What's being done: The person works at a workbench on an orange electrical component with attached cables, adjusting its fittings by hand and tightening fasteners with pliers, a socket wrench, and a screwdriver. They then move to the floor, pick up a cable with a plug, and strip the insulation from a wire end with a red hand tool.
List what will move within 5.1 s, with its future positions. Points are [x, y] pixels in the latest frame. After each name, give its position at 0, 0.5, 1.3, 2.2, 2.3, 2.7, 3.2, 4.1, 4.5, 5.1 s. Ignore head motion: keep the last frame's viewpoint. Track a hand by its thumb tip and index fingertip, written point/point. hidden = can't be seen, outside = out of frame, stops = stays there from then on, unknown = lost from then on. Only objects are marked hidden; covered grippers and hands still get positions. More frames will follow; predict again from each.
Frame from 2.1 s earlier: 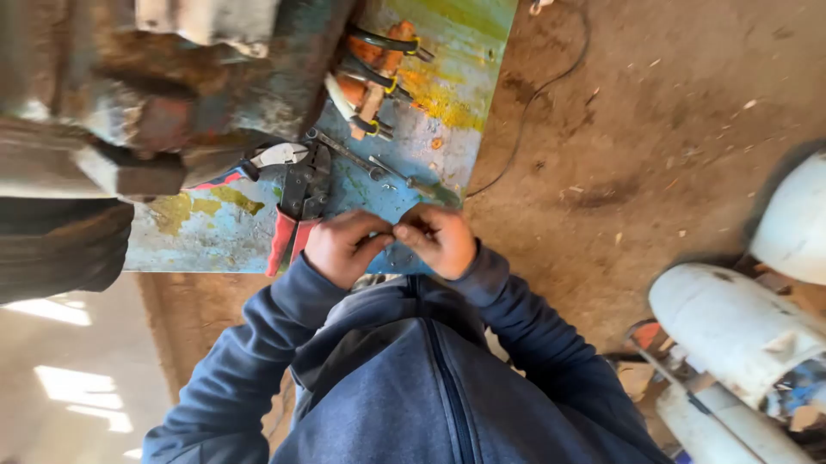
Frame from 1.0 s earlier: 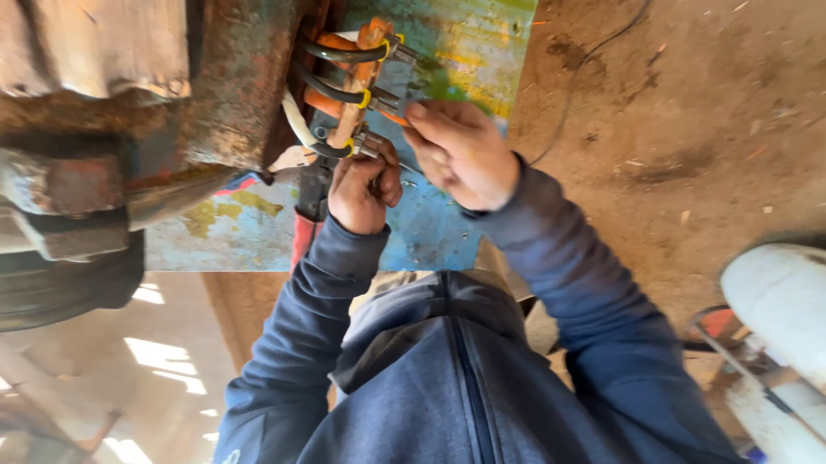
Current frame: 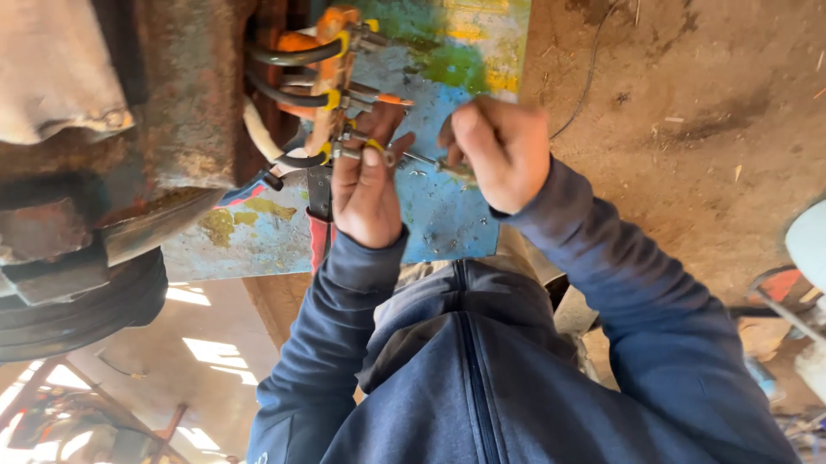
yellow ring terminal: [379, 150] [440, 119] [439, 127] [428, 129] [429, 128] hidden hidden hidden [432, 130] [390, 140]
orange wire: [391, 99] [404, 104] [412, 119] [412, 124] hidden hidden hidden hidden [404, 123] [366, 135]
left hand: [369, 154]/[369, 113] [397, 133]/[399, 82] [392, 129]/[396, 103] [385, 126]/[385, 97] [394, 127]/[388, 100] [418, 125]/[409, 102] [417, 122]/[423, 106] [397, 123]/[399, 95] [389, 137]/[398, 109] [360, 145]/[362, 124]
right hand: [451, 127]/[450, 147] [445, 127]/[457, 115] [441, 132]/[465, 127] [413, 134]/[427, 119] [413, 129]/[426, 115] [413, 128]/[422, 109] [443, 105]/[426, 137] [415, 127]/[421, 124] [419, 150]/[430, 120] [423, 135]/[412, 161]

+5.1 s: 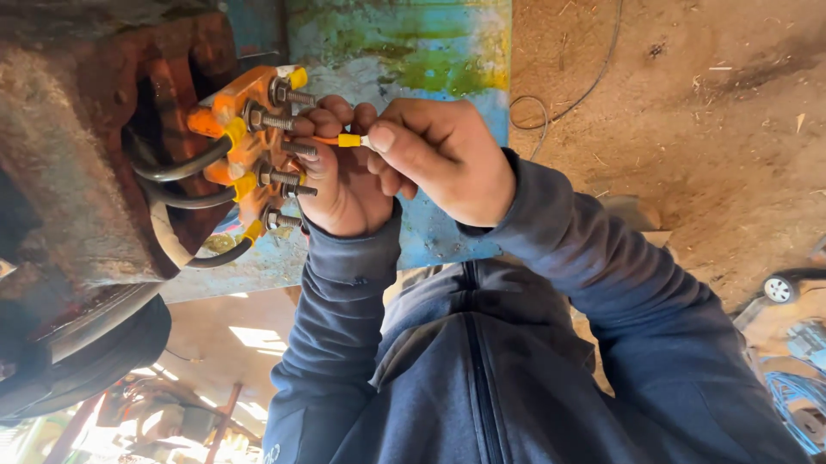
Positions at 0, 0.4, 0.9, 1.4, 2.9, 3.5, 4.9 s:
yellow ring terminal: [354, 140] [343, 150] [329, 156] [342, 149] [176, 126] stops
orange wire: [324, 139] [321, 150] [310, 152] [316, 138] [117, 128] stops
red-handled crimping pliers: [297, 233] [297, 233] [297, 233] [297, 233] [211, 241] [291, 270] [342, 194]
left hand: [315, 155]/[315, 129] [330, 167]/[318, 146] [309, 164]/[316, 148] [329, 146]/[340, 120] [229, 307]/[176, 279] [274, 358]/[256, 297] [292, 210]/[278, 82]
right hand: [382, 135]/[377, 165] [366, 149]/[372, 141] [365, 153]/[363, 166] [374, 144]/[364, 149] [257, 309]/[276, 285] [290, 361]/[279, 321] [347, 403]/[296, 268]

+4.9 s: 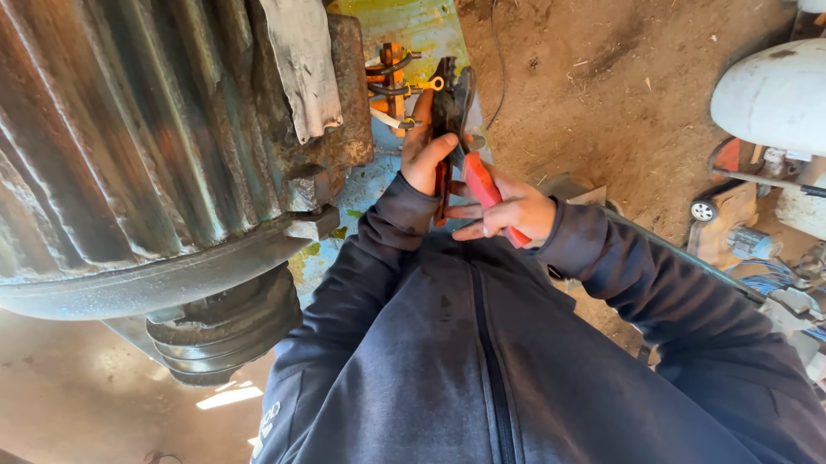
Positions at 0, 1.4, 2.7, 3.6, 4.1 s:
red-handled crimping pliers: [460, 148] [447, 146] [429, 154] [434, 151] [439, 150]
left hand: [449, 138]/[436, 87] [436, 132]/[434, 107] [419, 144]/[410, 107] [446, 166]/[433, 121] [466, 196]/[445, 146]
right hand: [492, 230]/[451, 170] [467, 230]/[434, 167] [431, 227]/[422, 208] [429, 220]/[433, 213] [437, 203]/[439, 187]

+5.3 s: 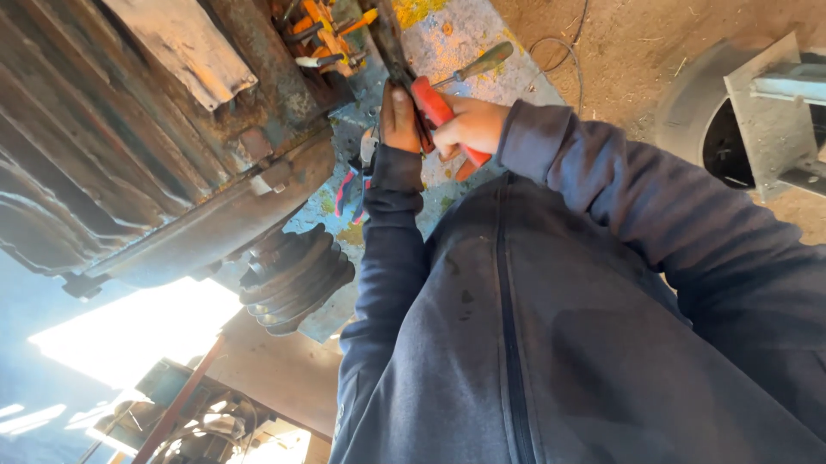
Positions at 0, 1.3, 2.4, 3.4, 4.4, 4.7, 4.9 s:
red-handled crimping pliers: [413, 84] [370, 109] [355, 113] [353, 104] [339, 103] [333, 108] [377, 76]
left hand: [396, 91]/[411, 77] [396, 169]/[362, 136] [382, 160]/[346, 137] [367, 177]/[316, 152] [369, 174]/[314, 148] [382, 175]/[332, 139] [392, 179]/[308, 147]
right hand: [441, 151]/[430, 140] [388, 95]/[362, 137] [359, 107]/[351, 135] [404, 156]/[381, 167] [390, 106]/[349, 130] [362, 152]/[343, 137] [372, 134]/[368, 134]

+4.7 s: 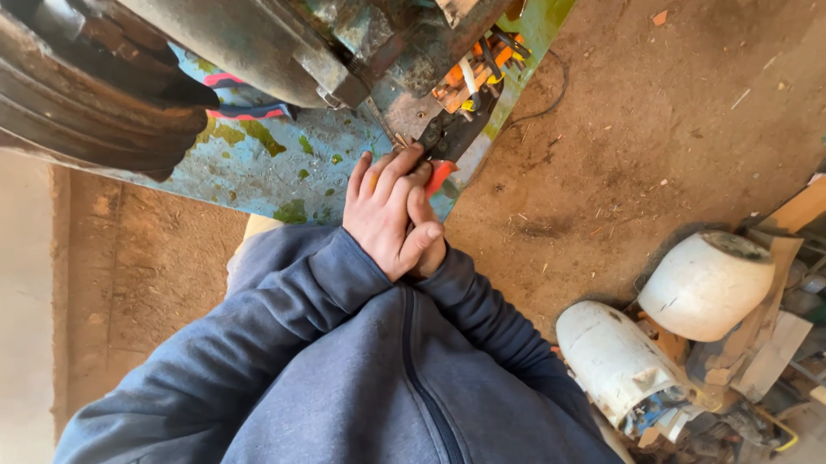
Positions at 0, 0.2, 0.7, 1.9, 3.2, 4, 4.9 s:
red-handled crimping pliers: [441, 148] [479, 159] [598, 217] [610, 218] [634, 297] outside [46, 303]
left hand: [444, 230]/[424, 166] [443, 237]/[395, 148] [449, 242]/[434, 189] [494, 222]/[480, 179] [432, 226]/[416, 177] [175, 176]/[140, 164] [53, 170]/[2, 199]
right hand: [424, 192]/[398, 159] [431, 185]/[409, 173] [453, 189]/[448, 183] [461, 167]/[454, 165] [408, 238]/[446, 184] [458, 104]/[462, 75] [480, 55]/[478, 45]

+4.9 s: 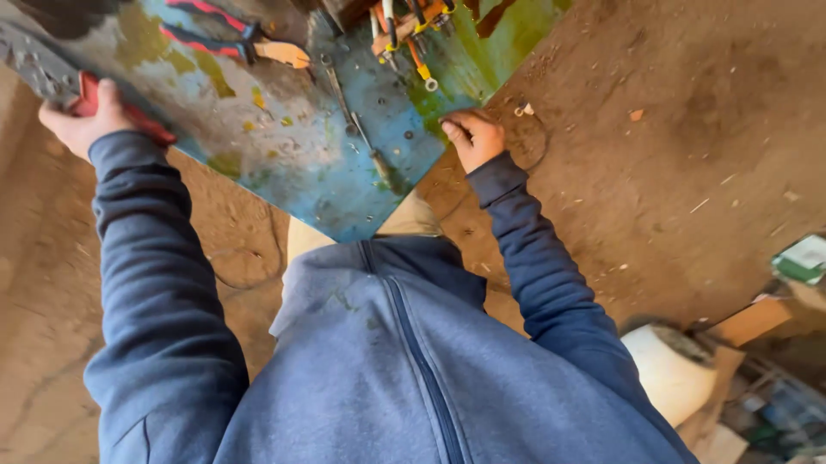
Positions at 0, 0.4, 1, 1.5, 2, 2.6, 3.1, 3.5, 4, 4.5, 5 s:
yellow ring terminal: [427, 79] [420, 90] hidden hidden [440, 45] [420, 66] [418, 103] [428, 77] hidden hidden hidden
orange wire: [416, 55] [411, 65] [389, 41] [407, 30] [430, 17] [409, 36] [412, 77] hidden hidden hidden hidden
red-handled crimping pliers: [77, 90] [171, 141] stops
left hand: [104, 87]/[52, 90] [159, 132]/[91, 108] [365, 138]/[361, 120] [362, 164]/[359, 148] [363, 165]/[361, 151] [378, 111]/[379, 93] [377, 116]/[372, 111] [380, 172]/[374, 165] [414, 138]/[411, 130] [425, 85]/[426, 71] [429, 104]/[434, 93]
right hand: [444, 125]/[446, 119] [429, 75]/[437, 66] [406, 54]/[415, 44] [409, 31]/[422, 24] [406, 97]/[407, 85] [418, 61]/[420, 32] [420, 85]/[412, 72] [422, 78]/[420, 65] [432, 64]/[426, 60] [431, 37]/[438, 35] [420, 24]/[434, 33]

